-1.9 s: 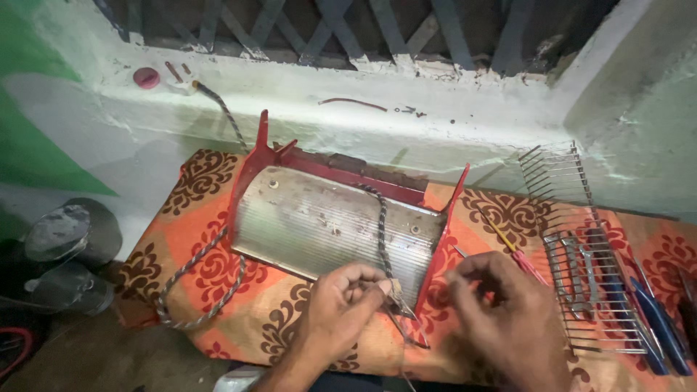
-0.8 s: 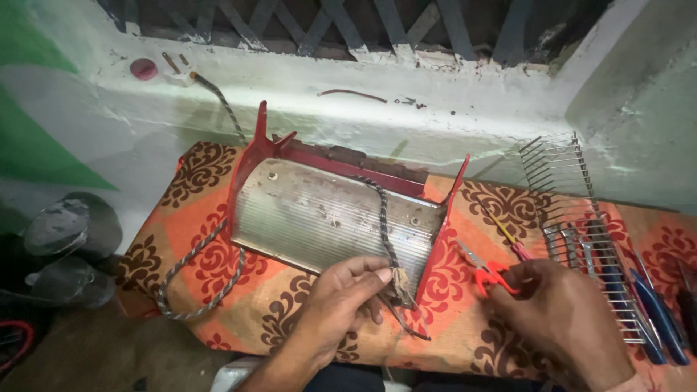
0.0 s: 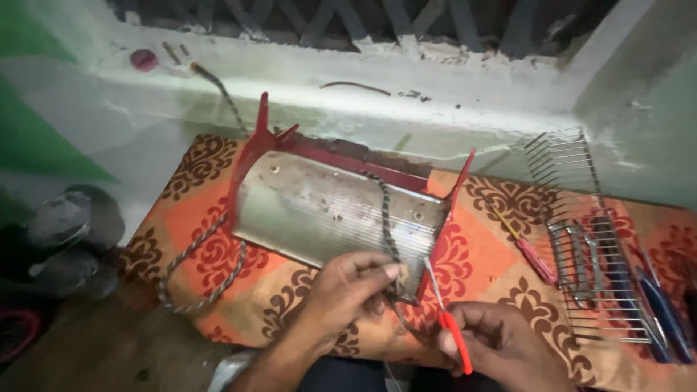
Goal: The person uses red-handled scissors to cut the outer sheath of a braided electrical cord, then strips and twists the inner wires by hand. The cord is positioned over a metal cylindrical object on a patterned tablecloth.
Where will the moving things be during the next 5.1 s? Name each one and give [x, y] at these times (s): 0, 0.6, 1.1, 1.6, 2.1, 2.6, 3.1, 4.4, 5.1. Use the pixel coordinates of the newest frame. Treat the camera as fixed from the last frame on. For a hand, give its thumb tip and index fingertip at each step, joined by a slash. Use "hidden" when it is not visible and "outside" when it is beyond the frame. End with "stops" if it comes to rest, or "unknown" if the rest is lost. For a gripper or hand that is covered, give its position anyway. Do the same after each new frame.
red-handled scissors: [446, 318] [427, 317] [422, 314] [416, 312] [415, 311] [418, 316] [425, 317] [415, 325] [411, 310]
left hand: [393, 269]/[400, 273] [394, 275]/[397, 272] [391, 270]/[398, 273] [392, 271]/[397, 272] [391, 270]/[399, 272] [400, 282]/[398, 274] [397, 279]/[400, 274] stops
right hand: [445, 343]/[446, 350] [435, 341]/[427, 353] [434, 332]/[427, 359] [431, 326]/[439, 359] [428, 325]/[441, 358] [430, 331]/[431, 347] [435, 326]/[436, 354] [419, 338]/[447, 350] [419, 328]/[439, 321]

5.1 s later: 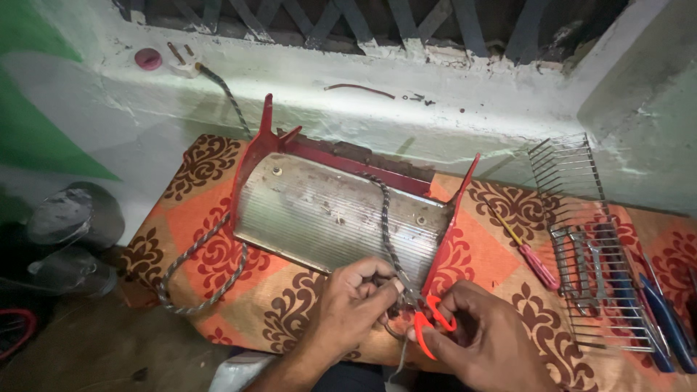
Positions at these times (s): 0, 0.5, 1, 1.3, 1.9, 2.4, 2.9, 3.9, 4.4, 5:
red-handled scissors: [423, 311] [423, 307] [462, 292] [463, 291] [427, 308] [428, 309] [430, 308] [435, 304] stops
braided electrical cord: [386, 228] [386, 227] [406, 228] [407, 223] [388, 230] [389, 230] [394, 231] [399, 233] stops
left hand: [400, 286]/[400, 285] [401, 284]/[401, 282] [377, 269]/[379, 265] [339, 247]/[344, 243] [395, 284]/[398, 276] [400, 283]/[403, 274] [399, 278]/[404, 268] [304, 242]/[309, 236] [304, 244]/[307, 234] [382, 278]/[384, 271]
right hand: [424, 331]/[445, 325] [422, 325]/[444, 314] [465, 315]/[476, 294] [472, 315]/[483, 296] [425, 324]/[444, 307] [428, 328]/[442, 310] [435, 324]/[445, 312] [440, 321]/[449, 310] [442, 322]/[458, 307] [439, 320]/[456, 310]

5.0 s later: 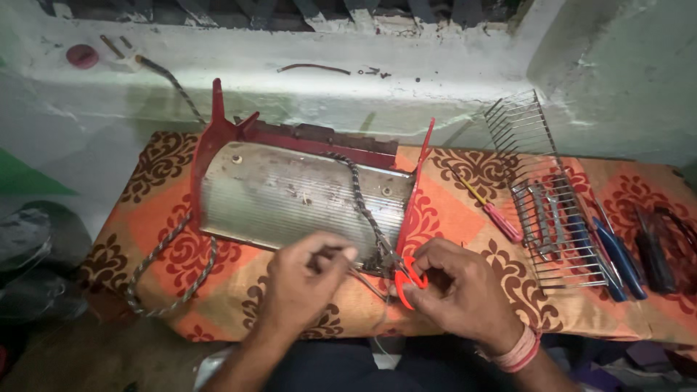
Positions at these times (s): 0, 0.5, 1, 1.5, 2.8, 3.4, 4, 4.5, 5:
red-handled scissors: [403, 273] [401, 275] [401, 275] [398, 267] [413, 209] [383, 256] stops
braided electrical cord: [363, 209] [360, 210] [360, 210] [371, 201] [388, 162] [351, 181] [340, 181] stops
metal heater body with red ends: [305, 196] [305, 196] [305, 196] [305, 196] [306, 179] [305, 186] stops
left hand: [348, 253]/[351, 247] [372, 261]/[367, 253] [373, 255]/[372, 246] [366, 249]/[368, 231] [241, 171]/[181, 129] [362, 222]/[373, 213] [357, 236]/[360, 229] stops
right hand: [407, 286]/[422, 274] [404, 290]/[420, 277] [404, 289]/[420, 276] [397, 277]/[406, 281] [414, 225]/[430, 207] [384, 273]/[392, 265] stops

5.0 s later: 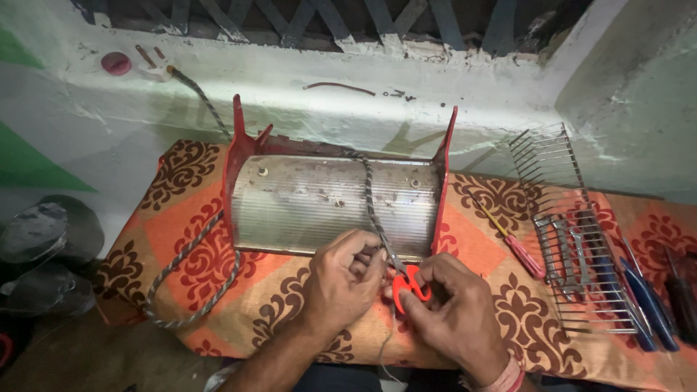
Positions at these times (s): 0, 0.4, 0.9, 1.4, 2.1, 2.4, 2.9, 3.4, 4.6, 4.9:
red-handled scissors: [405, 279] [407, 276] [402, 277] [406, 274] [464, 256] [488, 243] [459, 236] [488, 250] stops
left hand: [384, 254]/[386, 252] [387, 254]/[385, 252] [387, 258]/[384, 255] [387, 256]/[384, 254] [387, 258]/[389, 243] [390, 256]/[390, 240] [388, 259]/[388, 240] [386, 261]/[378, 241] [382, 240]/[385, 234] [382, 246]/[386, 243]
right hand: [404, 292]/[416, 285] [406, 288]/[422, 282] [402, 295]/[425, 286] [404, 285]/[424, 278] [449, 272]/[458, 254] [484, 257]/[507, 247] [476, 258]/[469, 239] [396, 249]/[399, 232] [402, 241]/[416, 229] [399, 248]/[412, 225]

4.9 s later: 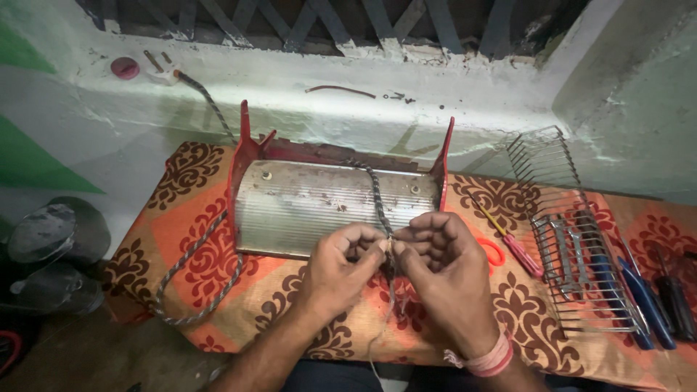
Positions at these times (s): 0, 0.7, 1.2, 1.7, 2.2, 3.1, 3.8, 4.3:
left hand: [383, 248]/[388, 245] [386, 239]/[384, 233] [387, 239]/[391, 237] [390, 246]/[392, 243] [387, 238]/[391, 228] [389, 246]/[392, 230] [387, 246]/[390, 232] [383, 252]/[384, 236]
right hand: [401, 249]/[413, 227] [406, 242]/[416, 228] [406, 241]/[416, 226] [408, 248]/[414, 236] [404, 259]/[418, 221] [397, 270]/[407, 255] [399, 267]/[406, 252] [400, 257]/[411, 247]

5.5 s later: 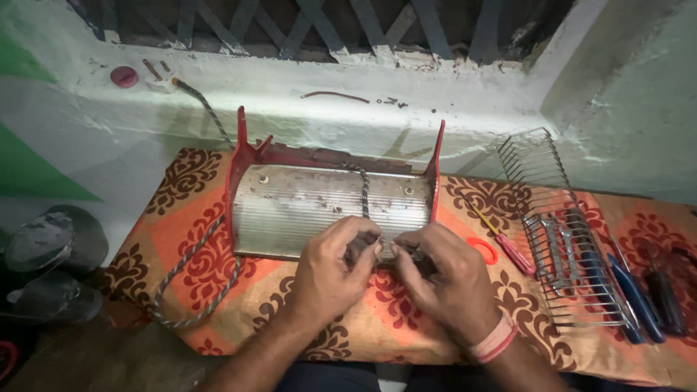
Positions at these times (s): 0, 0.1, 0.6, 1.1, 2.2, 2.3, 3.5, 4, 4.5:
left hand: [374, 246]/[376, 232] [374, 238]/[377, 227] [377, 235]/[379, 226] [374, 234]/[377, 225] [376, 240]/[378, 232] [375, 240]/[376, 231] [378, 237]/[371, 230] [373, 238]/[368, 233] [381, 260]/[378, 257]
right hand: [399, 254]/[405, 242] [400, 246]/[400, 234] [395, 241]/[396, 226] [391, 243]/[392, 233] [396, 254]/[399, 240] [397, 254]/[399, 240] [392, 252]/[394, 236] [387, 254]/[390, 244] [392, 252]/[397, 240]

